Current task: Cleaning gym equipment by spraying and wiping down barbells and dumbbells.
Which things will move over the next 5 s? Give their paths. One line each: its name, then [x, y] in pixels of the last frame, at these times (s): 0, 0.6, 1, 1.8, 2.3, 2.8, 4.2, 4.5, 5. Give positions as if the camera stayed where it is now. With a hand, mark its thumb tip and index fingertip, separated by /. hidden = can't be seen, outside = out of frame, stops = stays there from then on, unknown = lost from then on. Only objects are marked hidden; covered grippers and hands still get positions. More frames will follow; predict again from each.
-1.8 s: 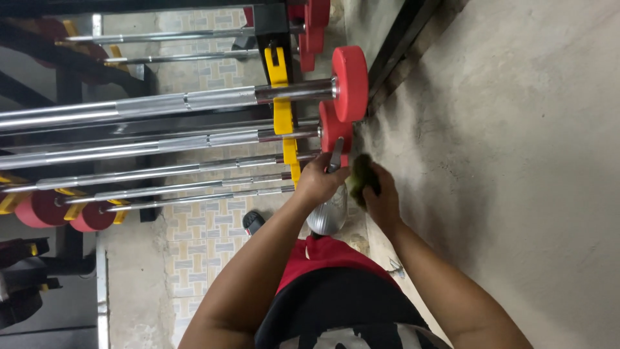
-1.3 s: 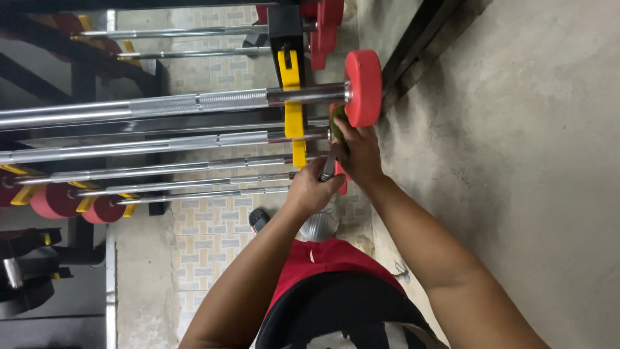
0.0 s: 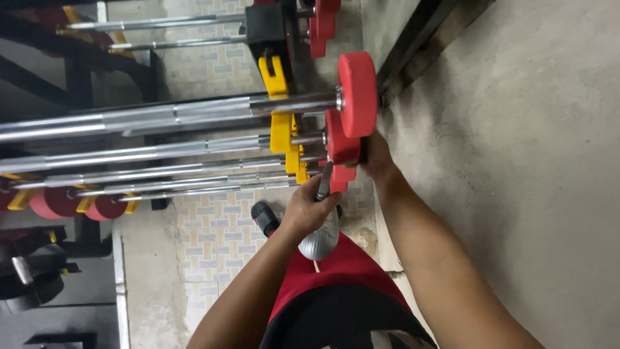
clear spray bottle with gray trigger: [320, 223] [289, 241] [267, 249] [265, 239] [284, 242] [315, 247] [333, 231] [332, 224] [339, 218]
green cleaning cloth: [363, 149] [322, 177] hidden hidden hidden [341, 208] [348, 170] [351, 174] [352, 179]
left hand: [339, 195]/[334, 177] [306, 216]/[304, 200] [286, 223]/[285, 209] [284, 215]/[282, 202] [301, 217]/[296, 204] [332, 222]/[328, 210] [347, 204]/[341, 197] [347, 198]/[340, 192] [352, 189]/[343, 181]
right hand: [367, 118]/[346, 118] [319, 184]/[326, 163] [298, 158]/[308, 137] [310, 159]/[315, 146] [318, 172]/[317, 147] [336, 210]/[335, 200] [338, 164]/[343, 138] [343, 185]/[347, 169] [347, 195]/[348, 180]

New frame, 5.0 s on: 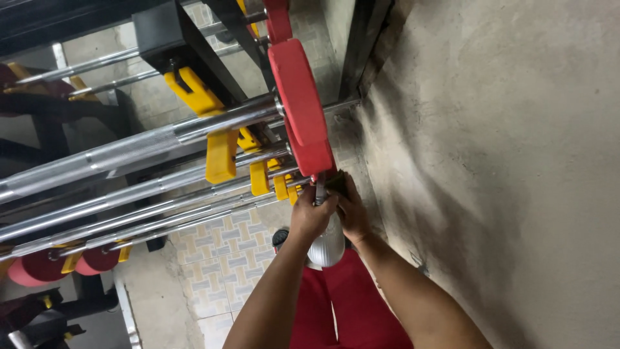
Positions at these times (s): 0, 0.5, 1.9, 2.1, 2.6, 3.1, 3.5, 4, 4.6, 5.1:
clear spray bottle with gray trigger: [325, 233] [329, 246] [336, 243] [331, 245] [300, 266] [243, 282] [225, 283] [209, 288] [207, 291] [200, 289]
green cleaning cloth: [335, 184] [335, 170] [344, 169] [339, 175] [325, 194] [274, 179] [278, 174] [249, 196] [244, 187] [178, 204]
left hand: [333, 197]/[324, 189] [336, 210]/[332, 205] [342, 211]/[335, 204] [336, 212]/[329, 206] [301, 231]/[296, 226] [243, 247]/[241, 237] [230, 250]/[231, 238] [213, 255]/[215, 241] [206, 257]/[210, 250] [187, 257]/[187, 249]
right hand: [333, 202]/[331, 186] [323, 181]/[326, 162] [348, 170]/[345, 164] [328, 144]/[328, 127] [325, 212]/[329, 192] [273, 188]/[282, 164] [291, 185]/[279, 171] [258, 205]/[250, 186] [251, 194]/[242, 169] [190, 221]/[174, 193]

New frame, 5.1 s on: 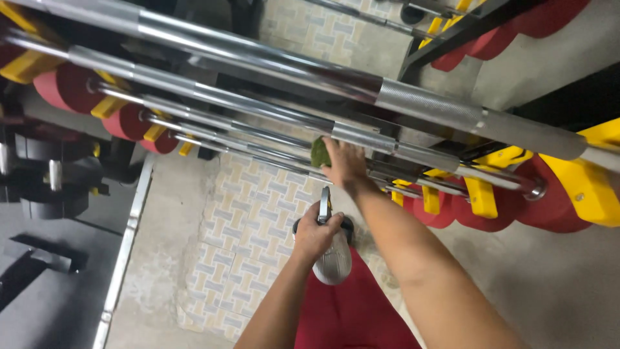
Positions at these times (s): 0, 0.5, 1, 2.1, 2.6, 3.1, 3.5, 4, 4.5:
clear spray bottle with gray trigger: [331, 250] [348, 254] [285, 233] [204, 213] [244, 222] [231, 222] [156, 203] [114, 197] [107, 198]
green cleaning cloth: [322, 152] [404, 175] [291, 143] [222, 120] [335, 148] [283, 135] [174, 105] [150, 96] [134, 94]
left hand: [340, 216]/[326, 203] [360, 220]/[350, 207] [291, 199]/[286, 188] [211, 178]/[211, 171] [255, 187]/[252, 175] [234, 185]/[233, 174] [153, 167]/[162, 162] [113, 159]/[126, 156] [108, 161]/[119, 157]
right hand: [322, 173]/[326, 139] [401, 189]/[407, 160] [293, 156]/[293, 125] [223, 135]/[221, 102] [338, 167]/[339, 138] [287, 154]/[286, 126] [179, 122]/[169, 95] [158, 113]/[150, 93] [130, 108]/[122, 85]

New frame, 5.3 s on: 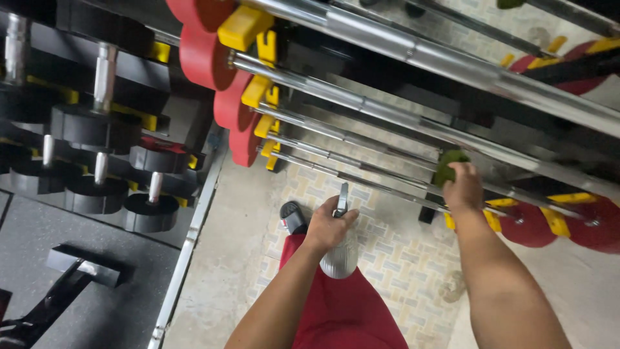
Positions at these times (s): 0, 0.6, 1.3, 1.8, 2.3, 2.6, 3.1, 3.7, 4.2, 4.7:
clear spray bottle with gray trigger: [339, 245] [284, 235] [183, 206] [165, 201] [177, 201] [200, 212] [238, 219] [261, 211] [265, 204] [265, 214]
green cleaning cloth: [449, 167] [314, 176] [217, 76] [254, 82] [225, 78] [209, 87] [284, 184] [285, 140] [269, 144] [315, 150]
left hand: [356, 213]/[345, 200] [289, 201]/[282, 195] [191, 171]/[192, 160] [171, 167]/[176, 160] [184, 166]/[187, 157] [207, 177]/[210, 172] [249, 187]/[246, 180] [270, 187]/[267, 181] [274, 179]/[270, 174] [275, 189]/[270, 181]
right hand: [449, 181]/[451, 165] [321, 178]/[324, 160] [206, 105]/[207, 96] [236, 105]/[244, 89] [223, 104]/[226, 92] [210, 115]/[198, 98] [289, 184]/[290, 170] [277, 142]/[286, 125] [278, 145]/[270, 132] [321, 164]/[320, 145]

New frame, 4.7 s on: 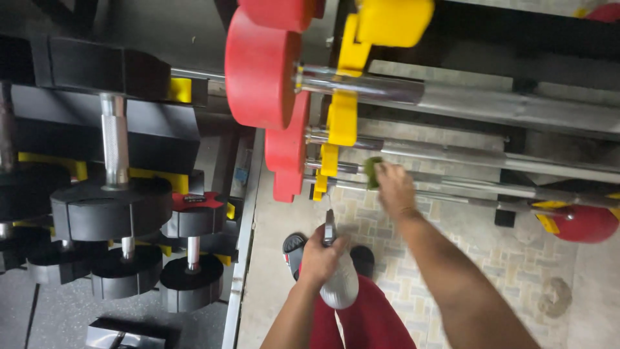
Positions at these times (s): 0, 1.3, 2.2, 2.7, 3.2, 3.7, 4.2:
clear spray bottle with gray trigger: [337, 273] [382, 263] [452, 258] [487, 257] [543, 267] [588, 271] [578, 260]
green cleaning cloth: [374, 172] [405, 181] [520, 195] [490, 193] [599, 205] [566, 215] [604, 200]
left hand: [344, 238]/[331, 226] [406, 235]/[394, 223] [484, 236]/[462, 222] [518, 237]/[492, 223] [577, 250]/[546, 232] outside/[595, 237] [606, 249]/[589, 240]
right hand: [384, 189]/[379, 165] [417, 189]/[412, 170] [507, 206]/[524, 188] [485, 198]/[494, 184] [602, 211]/[608, 195] [561, 230]/[578, 210] [615, 203]/outside

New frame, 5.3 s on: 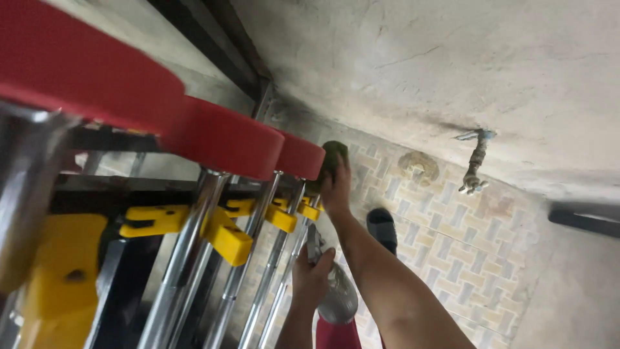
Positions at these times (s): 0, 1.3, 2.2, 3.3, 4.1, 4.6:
clear spray bottle with gray trigger: [332, 286] [349, 234] [368, 243] outside [371, 294] [347, 288]
green cleaning cloth: [333, 161] [321, 156] [353, 186] [341, 246] [306, 224] [295, 242]
left hand: [331, 251]/[328, 244] [342, 204]/[336, 202] [361, 210]/[356, 206] outside/[331, 348] [352, 279]/[341, 272] [329, 279]/[318, 278]
right hand: [327, 173]/[335, 152] [320, 154]/[315, 138] [350, 173]/[346, 183] [341, 248]/[331, 228] [322, 226]/[301, 220] [302, 238]/[286, 247]

